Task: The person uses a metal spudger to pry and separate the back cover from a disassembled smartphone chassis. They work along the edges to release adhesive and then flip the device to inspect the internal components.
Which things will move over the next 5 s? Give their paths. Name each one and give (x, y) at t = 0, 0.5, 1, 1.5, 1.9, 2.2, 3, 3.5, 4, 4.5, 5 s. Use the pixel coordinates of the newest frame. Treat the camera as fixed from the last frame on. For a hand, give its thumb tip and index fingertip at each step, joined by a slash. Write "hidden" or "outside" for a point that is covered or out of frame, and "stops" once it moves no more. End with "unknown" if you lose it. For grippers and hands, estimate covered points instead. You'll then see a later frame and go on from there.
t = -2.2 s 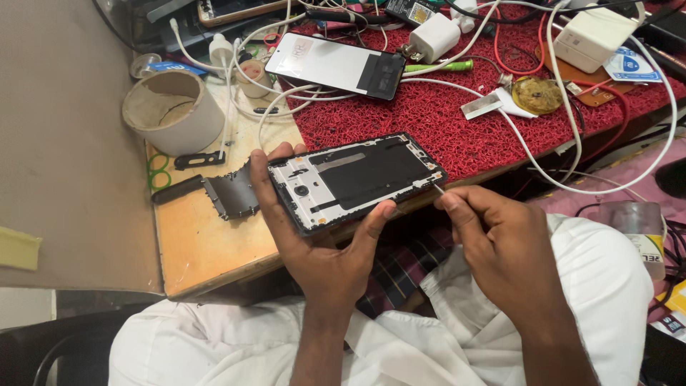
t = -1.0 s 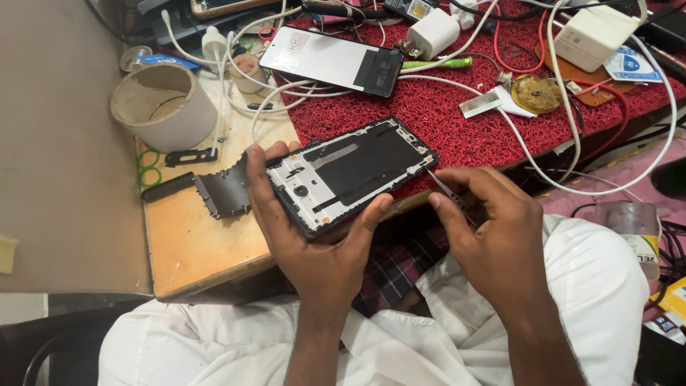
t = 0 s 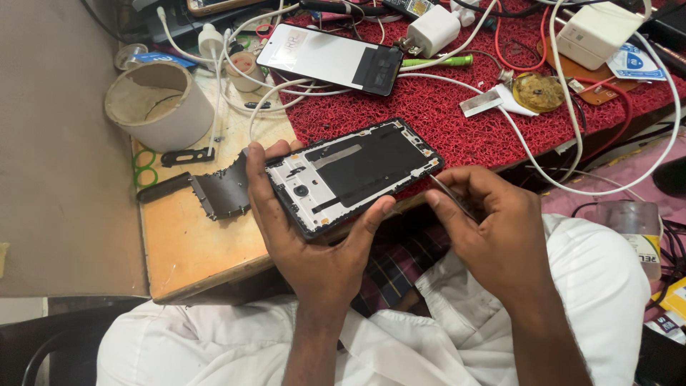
thin metal spudger: (451, 196) (445, 192) (440, 183) (438, 182) (439, 187) (441, 190) (437, 185) (430, 183) stops

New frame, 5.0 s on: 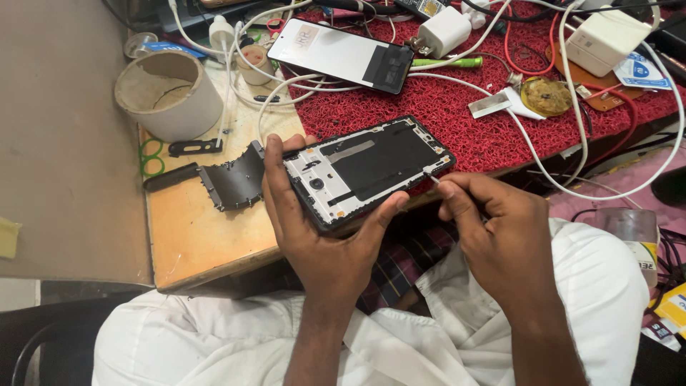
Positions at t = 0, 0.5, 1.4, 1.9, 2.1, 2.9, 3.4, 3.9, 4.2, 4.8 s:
thin metal spudger: (436, 181) (437, 180) (437, 186) (435, 183) (447, 193) (433, 187) (440, 185) (437, 184) (438, 196) (435, 184)
right hand: (442, 190)/(441, 183) (442, 189)/(449, 178) (444, 196)/(441, 184) (441, 192)/(439, 182) (441, 197)/(450, 189) (438, 196)/(439, 186) (445, 192)/(447, 183) (440, 192)/(444, 185) (431, 201)/(440, 195) (438, 189)/(442, 180)

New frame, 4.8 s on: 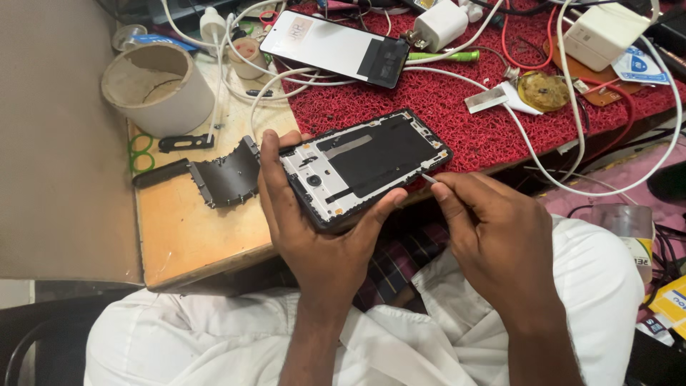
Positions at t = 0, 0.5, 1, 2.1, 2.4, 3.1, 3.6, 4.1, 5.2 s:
opened smartphone chassis: (362, 166) (365, 166) (379, 155) stops
thin metal spudger: (431, 180) (443, 196) (435, 179) (422, 178) (423, 175) (423, 175) (422, 174) (426, 174) (439, 185)
left hand: (400, 195)/(270, 142) (400, 194)/(270, 140) (381, 200)/(286, 112) (373, 192)/(296, 111) (372, 195)/(298, 113) (375, 194)/(297, 111) (373, 195)/(298, 115) (375, 196)/(295, 113) (375, 196)/(290, 118)
right hand: (435, 185)/(438, 176) (434, 202)/(444, 181) (445, 191)/(443, 172) (460, 191)/(432, 166) (451, 182)/(437, 165) (446, 187)/(430, 162) (436, 186)/(430, 165) (440, 181)/(438, 165) (441, 202)/(441, 182)

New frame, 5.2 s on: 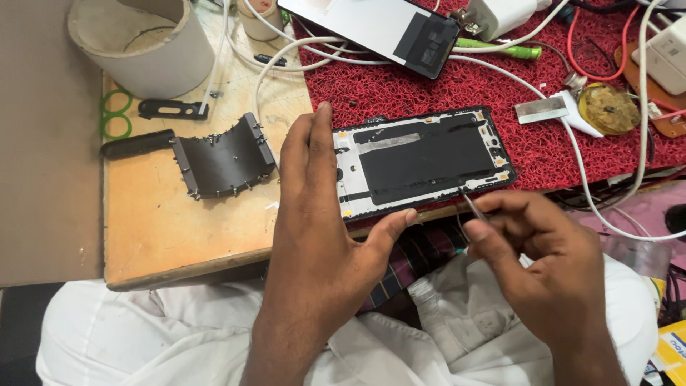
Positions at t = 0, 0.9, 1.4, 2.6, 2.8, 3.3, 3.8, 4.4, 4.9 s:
thin metal spudger: (476, 210) (481, 202) (481, 212) (459, 204) (459, 208) (459, 216) (466, 216) (455, 202) (455, 202)
right hand: (475, 230)/(478, 206) (481, 221)/(480, 208) (470, 217)/(481, 202) (473, 213)/(474, 199) (465, 219)/(473, 203) (450, 227)/(464, 206) (449, 225)/(460, 209) (461, 211)/(461, 205) (459, 215)/(462, 206)

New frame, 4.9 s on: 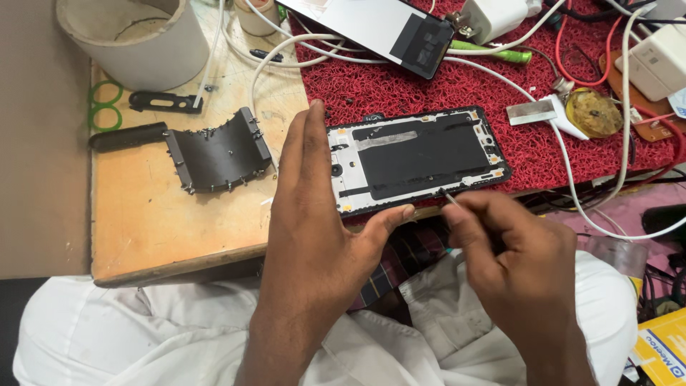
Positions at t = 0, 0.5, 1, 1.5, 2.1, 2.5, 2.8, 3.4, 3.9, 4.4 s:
thin metal spudger: (451, 199) (451, 199) (452, 199) (453, 199) (459, 209) (478, 221) (481, 205) (466, 195) (462, 200) (499, 209)
right hand: (455, 212)/(458, 204) (457, 210)/(459, 205) (457, 214)/(455, 201) (459, 217)/(457, 203) (456, 227)/(471, 213) (458, 227)/(471, 214) (481, 226)/(508, 204) (476, 205)/(480, 188) (470, 209)/(472, 196) (484, 209)/(499, 187)

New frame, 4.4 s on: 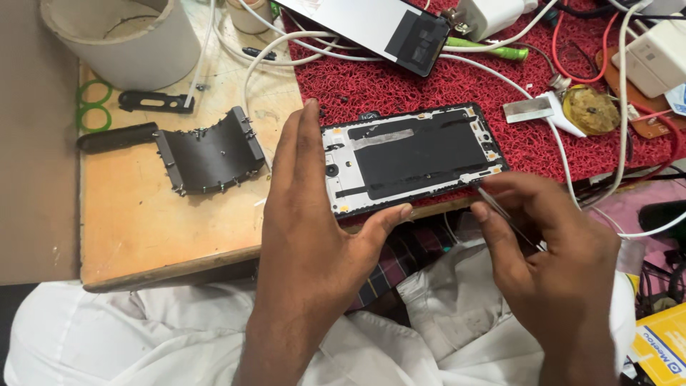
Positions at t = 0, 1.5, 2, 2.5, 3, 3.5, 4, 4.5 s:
thin metal spudger: (496, 207) (455, 201) (433, 199) (463, 204) (438, 192) (436, 194) (454, 198) (446, 199)
right hand: (481, 207)/(496, 185) (459, 212)/(463, 201) (452, 212)/(449, 192) (462, 217)/(472, 190) (473, 204)/(455, 181) (472, 210)/(441, 186) (465, 222)/(454, 191) (465, 223)/(458, 193)

